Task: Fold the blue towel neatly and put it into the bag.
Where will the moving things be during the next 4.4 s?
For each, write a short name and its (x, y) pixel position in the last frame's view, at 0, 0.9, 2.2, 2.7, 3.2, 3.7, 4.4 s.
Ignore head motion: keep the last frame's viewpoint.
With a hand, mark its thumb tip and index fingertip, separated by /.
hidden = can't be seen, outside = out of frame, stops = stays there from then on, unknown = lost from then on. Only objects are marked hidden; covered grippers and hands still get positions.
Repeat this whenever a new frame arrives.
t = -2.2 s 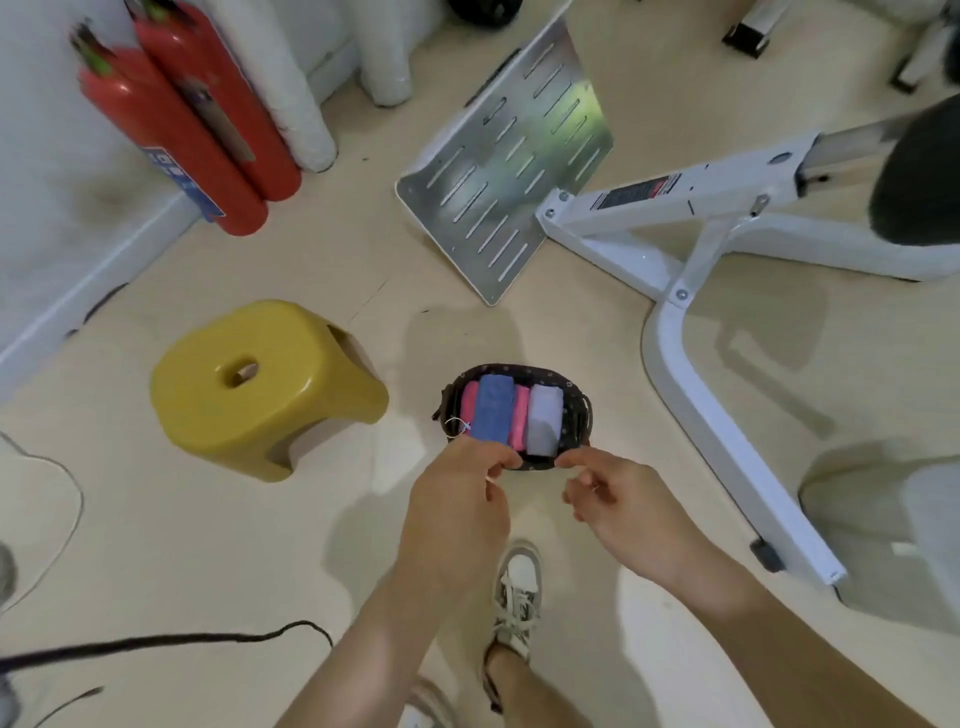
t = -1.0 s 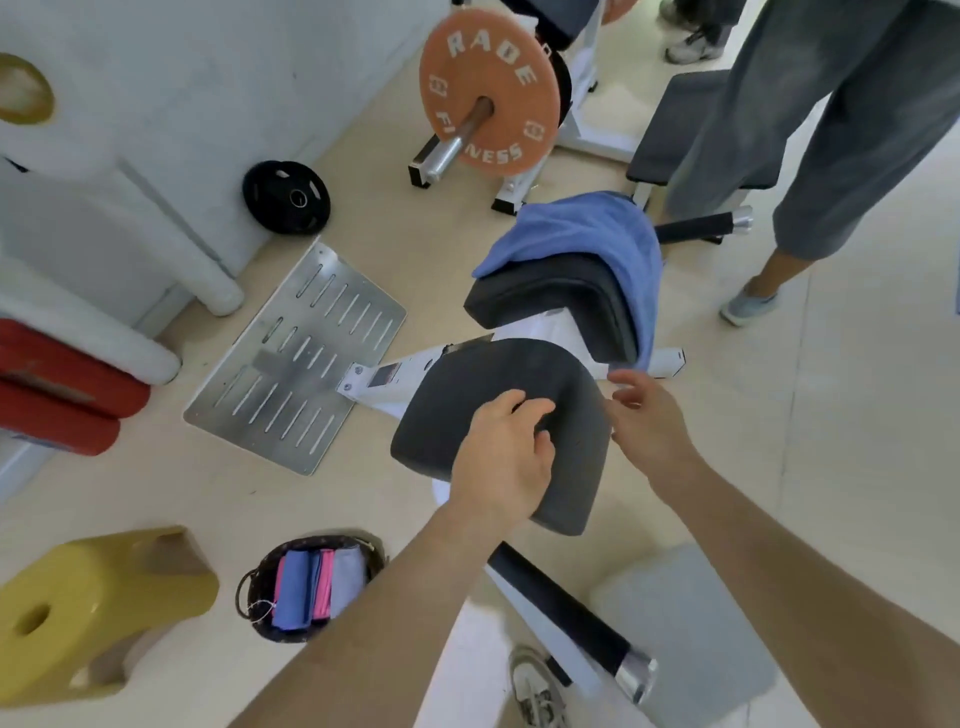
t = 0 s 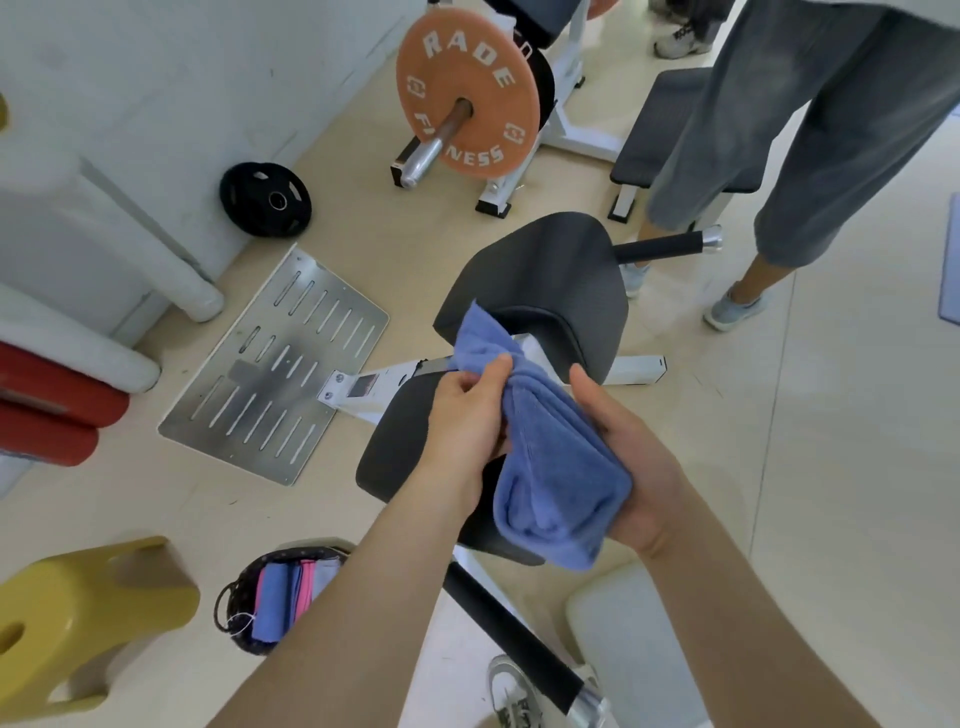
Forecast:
blue towel: (549, 458) hidden outside outside outside (74, 625) (122, 614)

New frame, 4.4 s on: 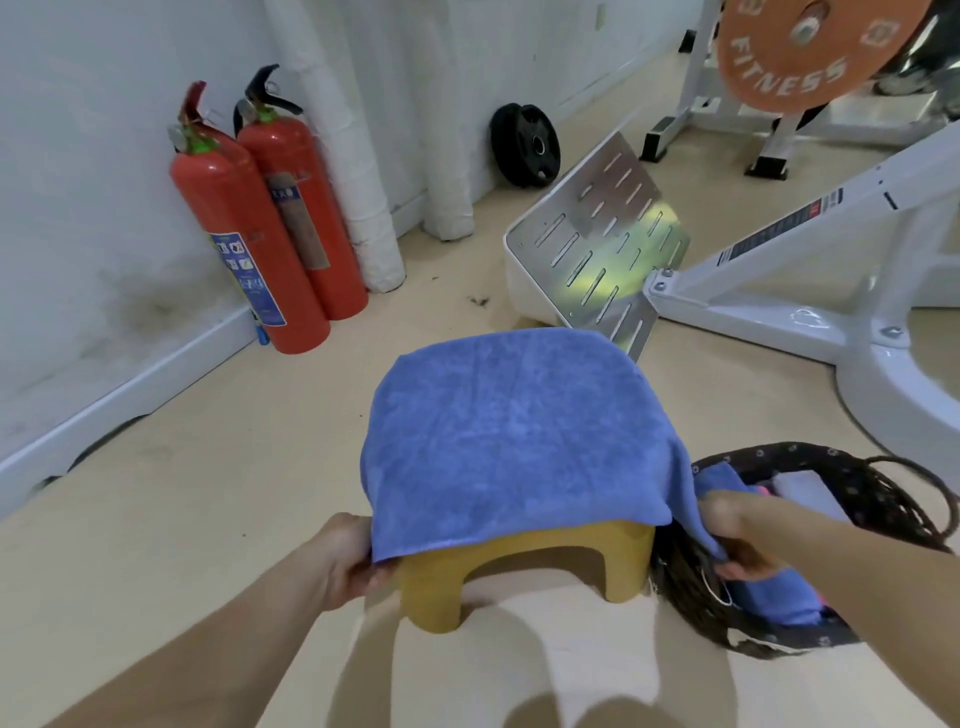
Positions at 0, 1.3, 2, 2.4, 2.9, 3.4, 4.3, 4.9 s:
blue towel: (522, 440) (524, 435) (491, 463) (486, 465) (470, 460) (407, 383) (275, 383) (488, 342)
left hand: (390, 543)/(398, 545) (460, 404)/(459, 404) (455, 353)/(456, 378) (442, 341)/(449, 382) (447, 335)/(415, 336) (288, 206)/(274, 210) (30, 246)/(12, 255) (352, 374)/(343, 387)
right hand: (695, 541)/(700, 551) (584, 368)/(577, 361) (455, 348)/(460, 326) (453, 334)/(458, 310) (449, 360)/(436, 297) (446, 362)/(434, 345) (473, 230)/(462, 241) (664, 346)/(644, 344)

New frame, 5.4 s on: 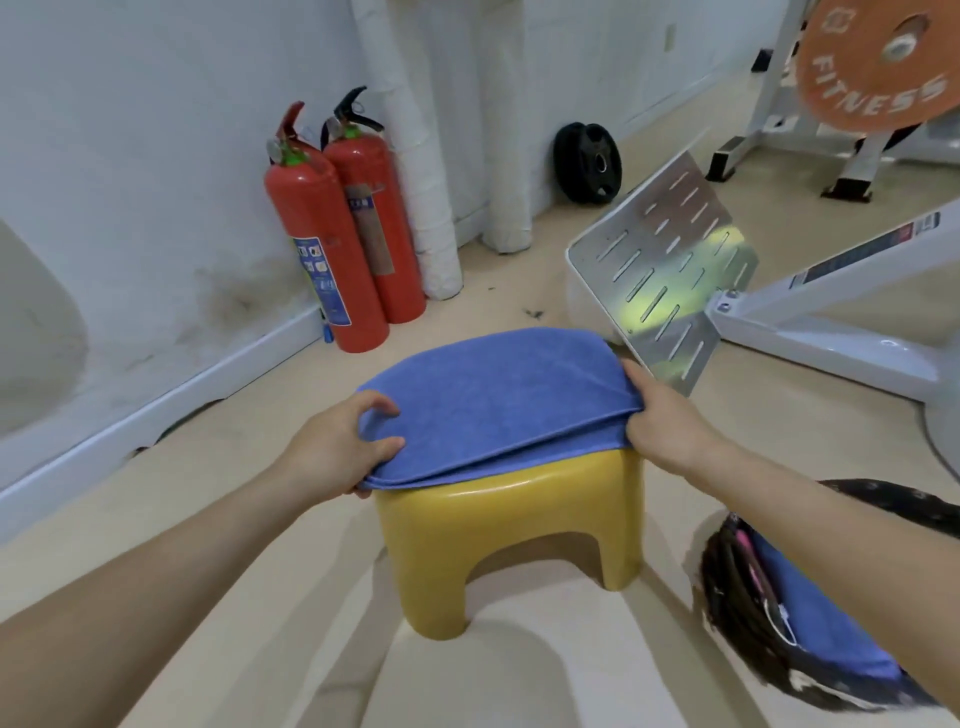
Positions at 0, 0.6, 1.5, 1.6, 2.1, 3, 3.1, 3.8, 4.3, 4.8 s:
blue towel: (502, 405) (389, 447) (369, 472) (375, 468) (428, 508) (412, 500) (412, 500) (516, 413) (497, 428) (395, 361)
left hand: (405, 437)/(400, 413) (242, 522)/(243, 537) (524, 545)/(517, 507) (520, 529)/(523, 506) (551, 583)/(508, 604) (440, 354)/(431, 358) (441, 356)/(431, 359) (486, 434)/(514, 424) (432, 460)/(458, 461) (309, 455)/(379, 421)
right hand: (642, 416)/(606, 360) (561, 461)/(536, 433) (559, 474)/(548, 449) (559, 477)/(545, 456) (515, 398)/(508, 407) (424, 379)/(430, 398) (434, 375)/(417, 390) (429, 213)/(450, 246) (476, 176)/(510, 196) (392, 137)/(396, 153)

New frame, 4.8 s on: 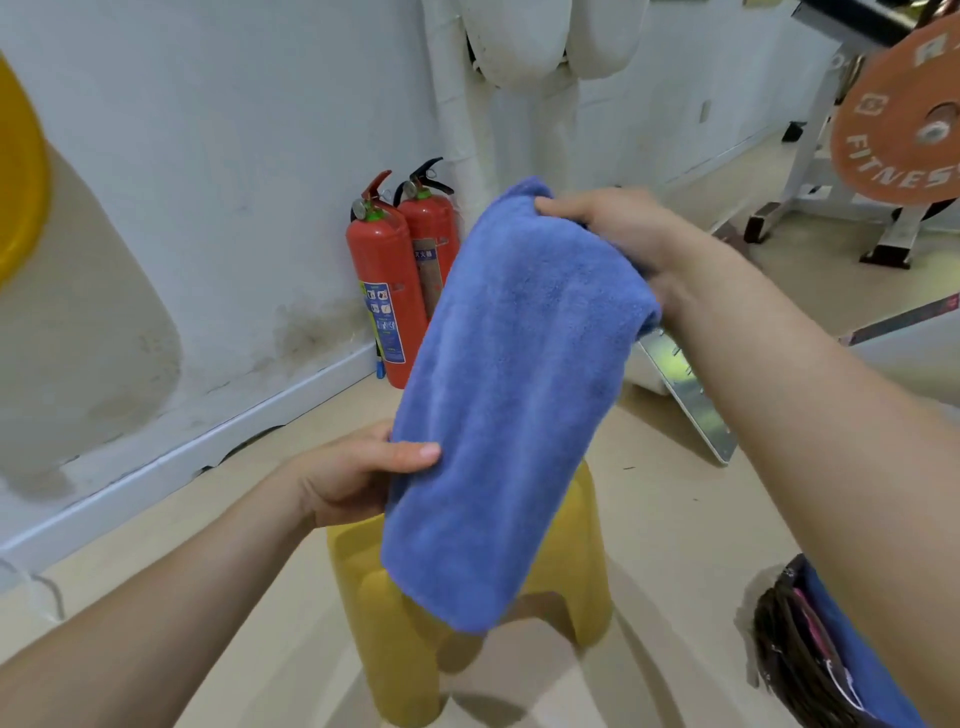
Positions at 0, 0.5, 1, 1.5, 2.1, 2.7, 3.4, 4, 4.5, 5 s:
blue towel: (510, 398) (458, 466) (457, 465) (458, 464) (456, 469) (467, 435) (476, 415) (455, 454) (454, 424) (413, 428)
left hand: (449, 472)/(485, 449) (354, 448)/(347, 425) (346, 445)/(324, 419) (376, 472)/(357, 464) (355, 477)/(360, 477) (412, 442)/(445, 360) (444, 379)/(448, 385) (436, 386)/(437, 388) (436, 374)/(421, 390) (384, 356)/(386, 375)
right hand: (519, 220)/(519, 232) (549, 375)/(539, 390) (562, 381)/(571, 400) (552, 418)/(569, 427) (565, 427)/(580, 441) (446, 378)/(457, 371) (458, 356)/(456, 307) (463, 403)/(449, 371) (441, 384)/(448, 380) (463, 405)/(498, 416)

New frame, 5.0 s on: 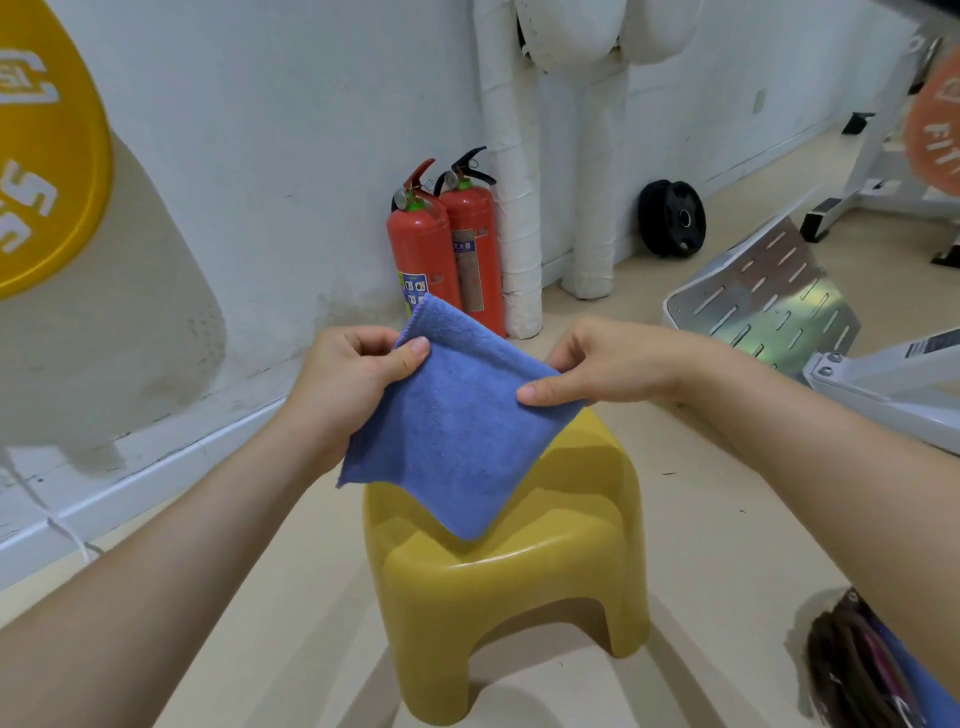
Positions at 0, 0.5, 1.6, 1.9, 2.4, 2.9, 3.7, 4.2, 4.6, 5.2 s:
blue towel: (458, 420) (489, 491) (503, 456) (500, 481) (491, 467) (468, 468) (793, 459) outside outside outside
left hand: (429, 344)/(432, 364) (479, 440)/(458, 420) (494, 507)/(497, 493) (469, 488)/(444, 496) (451, 444)/(439, 445) (471, 497)/(463, 451) (711, 447)/(692, 447) outside outside outside
right hand: (511, 398)/(545, 412) (520, 448)/(549, 455) (573, 525)/(518, 479) (534, 482)/(536, 476) (515, 428)/(523, 412) (480, 471)/(498, 441) (846, 437)/(829, 437) outside outside outside

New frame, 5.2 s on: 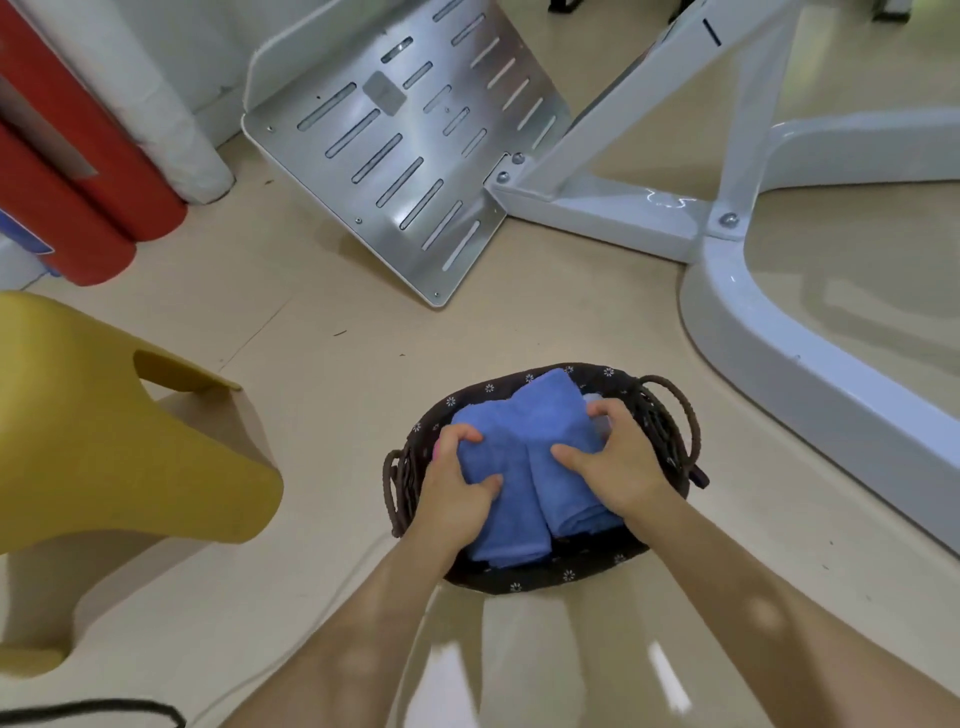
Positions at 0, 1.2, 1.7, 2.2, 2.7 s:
blue towel: (567, 450) (563, 456) (560, 447) (37, 187) outside
dark wicker basket with handles: (540, 477) (540, 477) (532, 470) (22, 282) outside
left hand: (495, 475)/(487, 438) (522, 470)/(508, 438) (361, 468)/(390, 430) outside outside
right hand: (554, 445)/(579, 413) (558, 450)/(570, 402) (673, 401)/(655, 349) (220, 46)/outside outside

